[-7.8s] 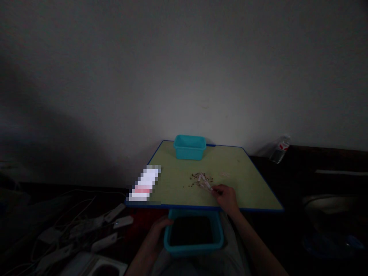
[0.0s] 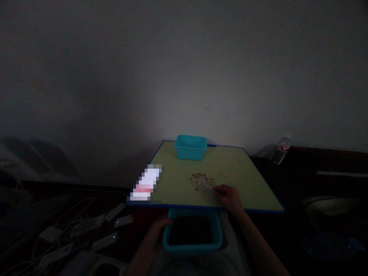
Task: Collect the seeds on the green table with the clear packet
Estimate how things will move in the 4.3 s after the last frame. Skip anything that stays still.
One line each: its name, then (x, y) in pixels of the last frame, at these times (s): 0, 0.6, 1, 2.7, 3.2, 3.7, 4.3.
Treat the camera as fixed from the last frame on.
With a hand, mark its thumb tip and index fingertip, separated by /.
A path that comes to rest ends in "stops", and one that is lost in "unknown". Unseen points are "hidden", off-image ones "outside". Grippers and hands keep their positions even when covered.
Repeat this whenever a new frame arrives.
clear plastic packet: (206, 186) (202, 185) (202, 186) (206, 191) (203, 189) (199, 192) (203, 193)
right hand: (216, 192)/(213, 190) (213, 192)/(210, 190) (214, 194)/(211, 192) (215, 198)/(213, 196) (214, 197)/(211, 195) (211, 199)/(208, 197) (216, 200)/(212, 198)

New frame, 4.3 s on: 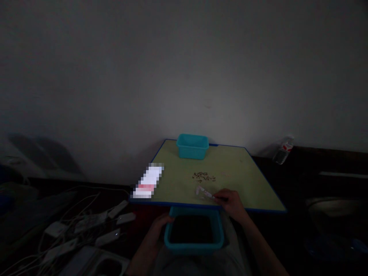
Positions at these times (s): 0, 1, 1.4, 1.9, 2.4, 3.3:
clear plastic packet: (205, 192) (203, 200) (219, 181) (211, 178) (211, 181) (207, 179)
right hand: (218, 199)/(214, 197) (216, 205)/(213, 203) (229, 189)/(226, 187) (222, 184)/(219, 182) (221, 186)/(218, 184) (217, 185)/(214, 182)

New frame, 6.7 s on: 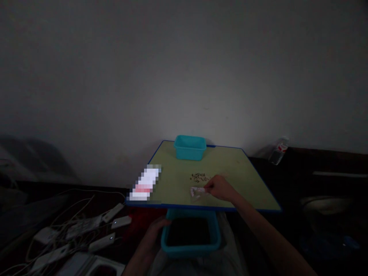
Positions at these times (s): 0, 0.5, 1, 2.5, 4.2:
clear plastic packet: (198, 191) (220, 188) (231, 179) (227, 177) (203, 173)
right hand: (208, 190)/(206, 193) (230, 185)/(227, 187) (240, 175)/(236, 174) (241, 184)/(233, 180) (211, 178)/(208, 176)

